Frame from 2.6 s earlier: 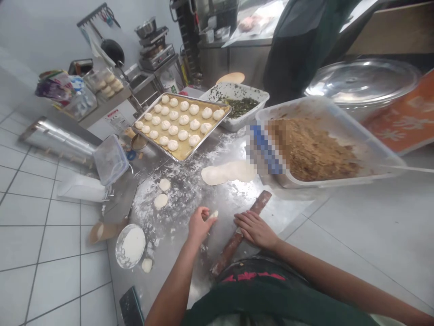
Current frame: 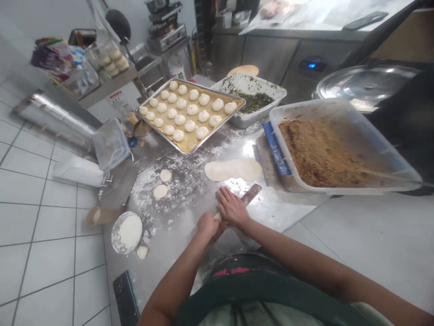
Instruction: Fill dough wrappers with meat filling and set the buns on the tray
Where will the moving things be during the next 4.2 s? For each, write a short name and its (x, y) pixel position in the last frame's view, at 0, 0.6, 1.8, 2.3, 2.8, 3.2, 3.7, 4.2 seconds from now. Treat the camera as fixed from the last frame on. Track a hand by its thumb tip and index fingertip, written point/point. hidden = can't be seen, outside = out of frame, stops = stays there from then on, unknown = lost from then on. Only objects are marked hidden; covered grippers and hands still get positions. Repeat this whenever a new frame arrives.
dark wooden rolling pin: (231, 215) (237, 227) (249, 217) (248, 216) (247, 215) (241, 223) (239, 230) (240, 231)
round dough wrapper: (218, 218) (211, 223) (229, 183) (228, 174) stops
round dough wrapper: (165, 176) (165, 176) (165, 176) (183, 171) (198, 208) (194, 210) (203, 215) (218, 220)
left hand: (218, 218)/(217, 220) (210, 218)/(210, 217) (211, 175)/(209, 172) (185, 170)/(181, 164) (202, 204)/(197, 192) (194, 207)/(188, 201) (206, 217)/(200, 212) (219, 218)/(218, 215)
right hand: (226, 208)/(222, 196) (231, 217)/(224, 206) (241, 228)/(234, 214) unknown

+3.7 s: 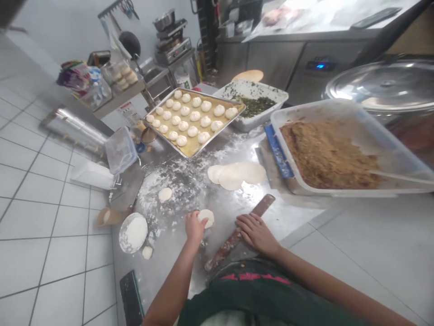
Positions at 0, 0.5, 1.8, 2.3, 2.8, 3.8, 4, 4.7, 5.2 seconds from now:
dark wooden rolling pin: (240, 233) (241, 234) (239, 237) (236, 227) (233, 223) (240, 241) (240, 239) (241, 231) (242, 227)
round dough wrapper: (205, 218) (221, 224) (215, 227) (219, 224) (217, 223) (206, 226) (203, 226) (231, 177) (232, 178)
left hand: (208, 220)/(202, 215) (221, 221)/(220, 218) (211, 222)/(212, 223) (218, 228)/(217, 227) (217, 226)/(215, 228) unknown
right hand: (242, 230)/(236, 223) (241, 223)/(239, 219) (230, 219)/(232, 222) (227, 217)/(230, 219) (225, 214)/(227, 216) (229, 227)/(232, 230) (236, 230)/(239, 234) (237, 226)/(237, 229) (235, 224)/(237, 228)

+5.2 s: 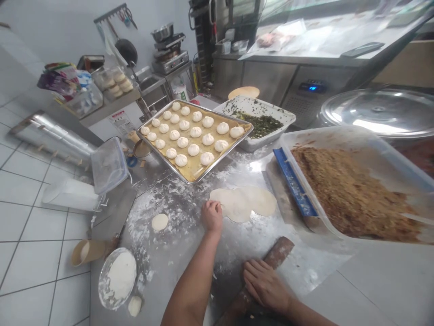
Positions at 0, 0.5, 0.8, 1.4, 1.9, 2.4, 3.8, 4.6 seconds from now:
dark wooden rolling pin: (256, 283) (256, 286) (256, 286) (252, 286) (251, 294) (253, 299) (250, 300) (240, 288)
round dough wrapper: (159, 222) (159, 222) (159, 222) (205, 239) (226, 267) (213, 252) (219, 272) (217, 279)
left hand: (220, 206)/(221, 204) (226, 206)/(227, 206) (240, 222)/(243, 209) (206, 251)/(203, 234) (232, 249)/(222, 230) (219, 273)/(217, 265) (218, 274)/(217, 271) (215, 281)/(213, 279)
right hand: (247, 277)/(248, 282) (249, 280)/(251, 284) (246, 279)/(243, 280) (242, 280)/(242, 280) (244, 282)/(246, 286) (247, 286)/(250, 289) (236, 273)/(239, 274) (229, 269)/(232, 271)

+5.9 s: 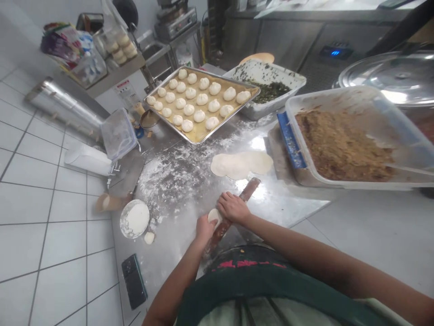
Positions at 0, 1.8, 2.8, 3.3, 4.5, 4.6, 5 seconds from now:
dark wooden rolling pin: (231, 216) (228, 190) stops
round dough wrapper: (214, 217) (226, 208) (366, 179) (334, 173) (327, 183) stops
flat metal filling spatula: (411, 169) (411, 169) (377, 184) hidden (353, 185) (350, 182) (338, 186)
left hand: (217, 221)/(215, 218) (212, 198)/(230, 191) (336, 167)/(356, 159) (313, 164)/(322, 158) (309, 172)/(320, 167) stops
right hand: (223, 206)/(225, 208) (248, 237)/(226, 208) outside unknown

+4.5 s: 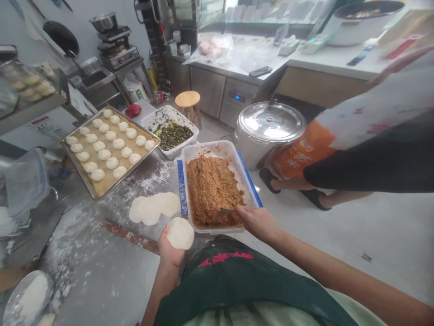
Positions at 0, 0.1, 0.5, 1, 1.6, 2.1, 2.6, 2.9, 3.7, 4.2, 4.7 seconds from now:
round dough wrapper: (180, 234) (179, 234) (180, 233) (177, 235) (177, 235) (188, 212) (176, 213) (175, 222) (175, 225) (175, 226) (194, 204)
flat metal filling spatula: (232, 212) (231, 211) (226, 215) (231, 209) (214, 210) (198, 208) (221, 203) (211, 207) (205, 203) (218, 219) (210, 204)
left hand: (172, 224)/(179, 219) (171, 224)/(179, 218) (171, 224)/(179, 217) (167, 227)/(174, 219) (169, 226)/(177, 218) (172, 204)/(184, 197) (163, 206)/(173, 199) (163, 215)/(173, 208) (163, 217)/(172, 210) (164, 219)/(172, 212) (179, 198)/(189, 192)
right hand: (243, 214)/(240, 216) (240, 213)/(238, 215) (228, 214)/(230, 218) (243, 210)/(243, 213) (220, 209)/(223, 212) (217, 212)/(204, 207) (239, 205)/(233, 207) (221, 211)/(220, 213) (215, 204)/(214, 205) (230, 218)/(228, 221) (223, 207)/(214, 207)

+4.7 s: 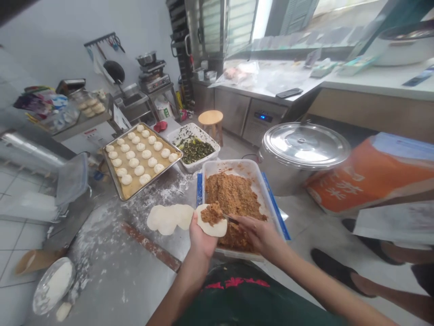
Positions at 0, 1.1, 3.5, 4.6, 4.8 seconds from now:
round dough wrapper: (212, 219) (217, 216) (261, 219) (239, 215) (236, 219)
flat metal filling spatula: (230, 218) (223, 212) hidden hidden hidden
right hand: (242, 226)/(232, 225) (252, 227)/(232, 215) (280, 219)/(277, 218) (249, 206)/(247, 207) (246, 213)/(243, 213)

